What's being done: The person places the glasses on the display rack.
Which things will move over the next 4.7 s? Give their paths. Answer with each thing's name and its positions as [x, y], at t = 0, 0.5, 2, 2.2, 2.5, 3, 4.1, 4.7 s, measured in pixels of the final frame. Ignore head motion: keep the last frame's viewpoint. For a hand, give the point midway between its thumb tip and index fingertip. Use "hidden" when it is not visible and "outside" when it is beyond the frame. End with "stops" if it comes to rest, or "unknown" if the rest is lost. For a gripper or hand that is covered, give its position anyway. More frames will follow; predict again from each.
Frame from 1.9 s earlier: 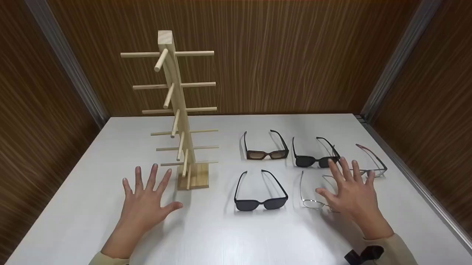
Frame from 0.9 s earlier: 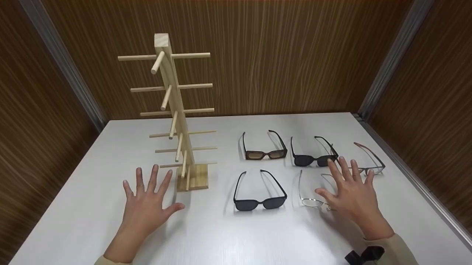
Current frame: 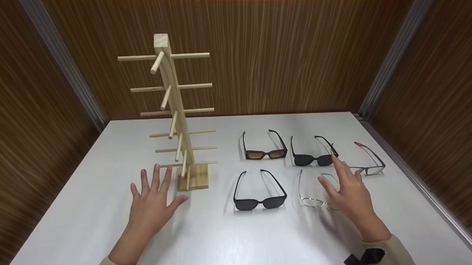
black sunglasses: [260, 202] [260, 202] [260, 202] [260, 202] [260, 202] [260, 202] [251, 200] [239, 199]
left hand: [184, 181] [186, 182] [226, 196] [230, 196] [234, 195] [238, 195] [231, 193] [217, 192]
right hand: [330, 167] [320, 169] [291, 190] [289, 192] [288, 195] [287, 196] [279, 192] [268, 190]

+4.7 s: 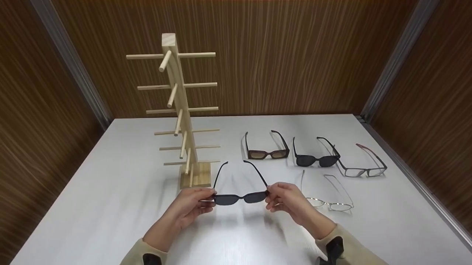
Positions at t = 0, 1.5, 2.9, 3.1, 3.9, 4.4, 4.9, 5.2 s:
black sunglasses: [241, 197] [210, 201] [193, 179] [190, 179] stops
left hand: [220, 190] [188, 195] [171, 173] [171, 173] [171, 176] [166, 179] [164, 192] [172, 199]
right hand: [270, 189] [242, 192] [221, 170] [220, 171] [219, 174] [223, 175] [228, 187] [230, 191]

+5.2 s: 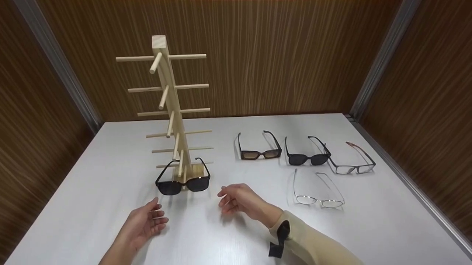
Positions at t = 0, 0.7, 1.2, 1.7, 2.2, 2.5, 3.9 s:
left hand: [165, 201] [188, 205] [201, 200] [212, 196] [225, 191] [235, 189] [276, 189]
right hand: [224, 192] [234, 196] [245, 194] [259, 191] [280, 182] [294, 176] [358, 176]

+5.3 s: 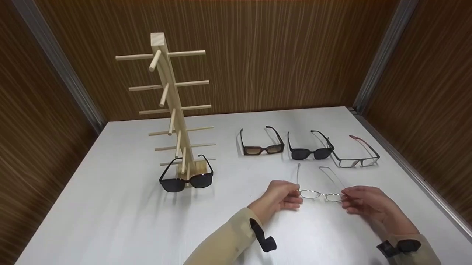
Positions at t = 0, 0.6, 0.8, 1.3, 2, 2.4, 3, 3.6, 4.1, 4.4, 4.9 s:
thin gold wire-frame glasses: [323, 194] [322, 194] [317, 193] [306, 191] [294, 190] [287, 188] [279, 184] [267, 183] [260, 183] [253, 185] [244, 186]
left hand: [302, 186] [303, 185] [299, 183] [288, 182] [276, 182] [269, 179] [258, 177] [248, 176] [238, 177] [232, 178] [222, 181]
right hand: [345, 190] [345, 187] [343, 187] [333, 186] [321, 184] [315, 181] [306, 176] [297, 174] [288, 175] [282, 175] [273, 176]

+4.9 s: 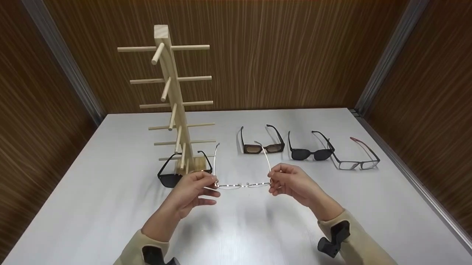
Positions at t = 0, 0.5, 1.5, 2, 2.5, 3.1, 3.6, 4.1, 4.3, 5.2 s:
thin gold wire-frame glasses: [244, 185] [230, 184] [197, 174] [188, 167] [182, 163] stops
left hand: [221, 179] [206, 179] [174, 170] [167, 161] [162, 157] [164, 159] [162, 160] [158, 167] [161, 171] [185, 183]
right hand: [273, 176] [260, 173] [228, 164] [219, 158] [212, 156] [212, 157] [215, 158] [223, 161] [225, 163] [232, 169]

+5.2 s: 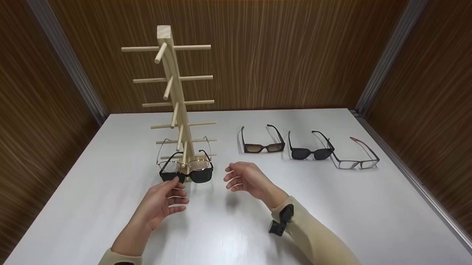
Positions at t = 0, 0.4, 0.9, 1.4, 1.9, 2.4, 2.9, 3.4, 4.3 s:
left hand: [186, 181] [200, 186] [219, 190] [233, 189] [239, 181] [242, 173] [244, 162] [245, 148] [241, 139]
right hand: [232, 167] [242, 170] [250, 172] [258, 172] [269, 170] [275, 166] [280, 159] [287, 145] [287, 131]

